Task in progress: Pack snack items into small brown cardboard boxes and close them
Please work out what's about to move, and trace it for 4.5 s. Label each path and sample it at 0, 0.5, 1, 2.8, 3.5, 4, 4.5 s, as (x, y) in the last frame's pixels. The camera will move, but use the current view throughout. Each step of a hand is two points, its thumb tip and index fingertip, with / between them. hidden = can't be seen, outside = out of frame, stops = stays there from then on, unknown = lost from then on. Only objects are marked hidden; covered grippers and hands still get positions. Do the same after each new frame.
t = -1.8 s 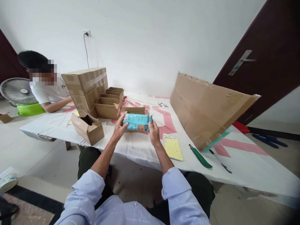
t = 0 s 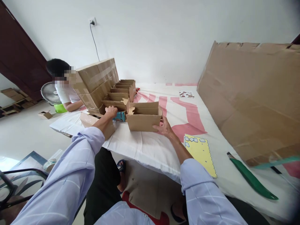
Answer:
blue snack packet: (119, 116) (114, 115) (114, 115) (114, 115) (119, 110) (123, 105) (123, 102)
small brown cardboard box: (144, 117) (140, 118) (138, 120) (150, 126) (151, 125) stops
left hand: (118, 114)/(117, 113) (106, 128)/(106, 128) (127, 123)/(124, 113) (125, 122)/(120, 117) (124, 114)/(117, 111) (128, 107)/(122, 105) (136, 114)/(137, 111)
right hand: (152, 126)/(157, 114) (149, 127)/(154, 117) (144, 132)/(151, 121) (155, 140)/(169, 126) (156, 141)/(169, 128) (156, 143)/(169, 130) (155, 140)/(169, 127)

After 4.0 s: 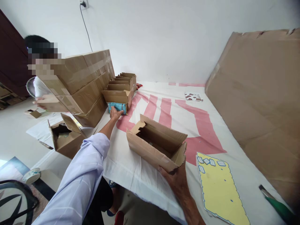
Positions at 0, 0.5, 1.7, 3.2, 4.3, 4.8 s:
small brown cardboard box: (156, 144) (155, 141) hidden (105, 114) stops
small white sticker label: hidden hidden (151, 145) (168, 158) outside (216, 174)
left hand: (123, 111)/(116, 107) (132, 126)/(134, 121) unknown
right hand: (159, 164)/(176, 147) (157, 162)/(176, 144) (159, 157)/(160, 149) (169, 158)/(169, 160) (268, 219)/(249, 208) (212, 172)/(213, 175)

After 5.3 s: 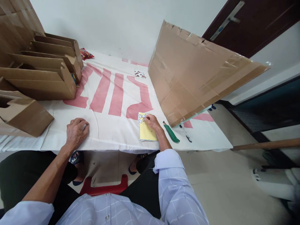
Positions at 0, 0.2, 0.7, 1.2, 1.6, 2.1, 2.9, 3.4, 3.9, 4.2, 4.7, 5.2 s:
small brown cardboard box: (24, 115) (24, 115) (24, 115) (24, 115) (24, 115) (24, 115) (43, 116) (87, 118) (86, 119) (93, 121) (93, 121) (95, 124)
left hand: (87, 125)/(88, 126) (87, 125)/(88, 126) (87, 125)/(88, 126) (87, 125)/(89, 125) (78, 131)/(81, 130) (8, 132)/outside (49, 129)/(51, 116) (93, 129)/(94, 111) (59, 126)/(57, 113) (65, 133)/(61, 129) (64, 135)/(66, 126) (70, 136)/(76, 122)
right hand: (145, 120)/(144, 121) (145, 120)/(144, 121) (143, 121)/(144, 120) (144, 119)/(143, 121) (147, 122)/(143, 121) (141, 126)/(139, 125) (135, 131)/(137, 127) (106, 135)/(110, 120) (104, 132)/(108, 117) (109, 126)/(109, 118) (118, 131)/(112, 131) (118, 137)/(112, 138)

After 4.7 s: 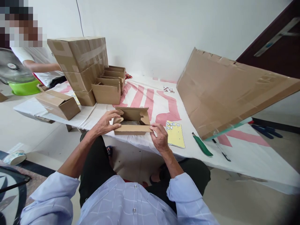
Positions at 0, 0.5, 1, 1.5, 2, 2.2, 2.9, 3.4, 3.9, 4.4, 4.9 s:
small brown cardboard box: (132, 121) (133, 124) (133, 125) (133, 125) (133, 121) (135, 125) (137, 130) (138, 125) (139, 118) (136, 99) (142, 98)
white snack packet with chocolate pictures: (131, 123) (131, 123) (131, 123) (131, 123) (131, 123) (131, 123) (131, 127) (134, 124) (139, 114) (159, 103) (153, 119)
left hand: (121, 124)/(121, 119) (122, 126)/(126, 118) (122, 127)/(124, 118) (114, 123)/(117, 114) (115, 124)/(117, 114) (117, 127)/(120, 116) (118, 130)/(122, 120) (120, 125)/(123, 115) (121, 115)/(122, 108) (127, 98)/(125, 93) (121, 97)/(119, 96)
right hand: (152, 130)/(148, 129) (152, 134)/(148, 133) (152, 138)/(149, 136) (156, 135)/(149, 134) (147, 122)/(147, 123) (146, 125)/(147, 126) (141, 132)/(139, 127) (147, 129)/(137, 122) (145, 111)/(143, 113) (168, 101)/(168, 105) (158, 113)/(159, 118)

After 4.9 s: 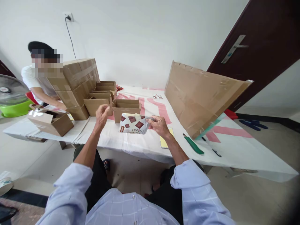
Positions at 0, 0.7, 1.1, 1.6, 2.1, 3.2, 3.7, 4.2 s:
white snack packet with chocolate pictures: (134, 124) (130, 121) (129, 122) (130, 129) (132, 119) (131, 119) (105, 126) (99, 113)
left hand: (112, 108)/(110, 107) (121, 122)/(121, 124) (123, 121)/(123, 122) (124, 133)/(124, 129) (125, 124)/(124, 118) (127, 125)/(124, 119) (96, 125)/(93, 124) (95, 116)/(90, 115)
right hand: (144, 119)/(147, 123) (141, 116)/(141, 116) (139, 125)/(139, 127) (138, 131)/(138, 133) (140, 123)/(140, 125) (137, 126)/(138, 123) (132, 136)/(131, 133) (135, 136)/(133, 136)

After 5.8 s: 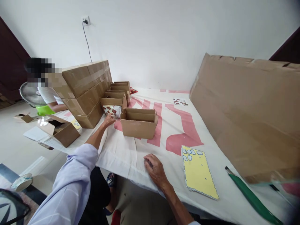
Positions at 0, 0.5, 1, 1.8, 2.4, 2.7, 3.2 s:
small brown cardboard box: (139, 124) (139, 129) (135, 164) (129, 184) (128, 176) (118, 163) (100, 126)
white snack packet with chocolate pictures: (112, 111) (102, 118) stops
left hand: (117, 118)/(114, 113) (128, 130)/(133, 119) (120, 168)/(117, 136) (101, 171)/(107, 157) (100, 171)/(103, 143) (119, 165)/(123, 149) (103, 126)/(101, 118)
right hand: (146, 161)/(143, 161) (146, 160)/(144, 160) (155, 169)/(166, 154) (145, 189)/(161, 156) (144, 183)/(160, 153) (134, 166)/(150, 143) (141, 167)/(141, 154)

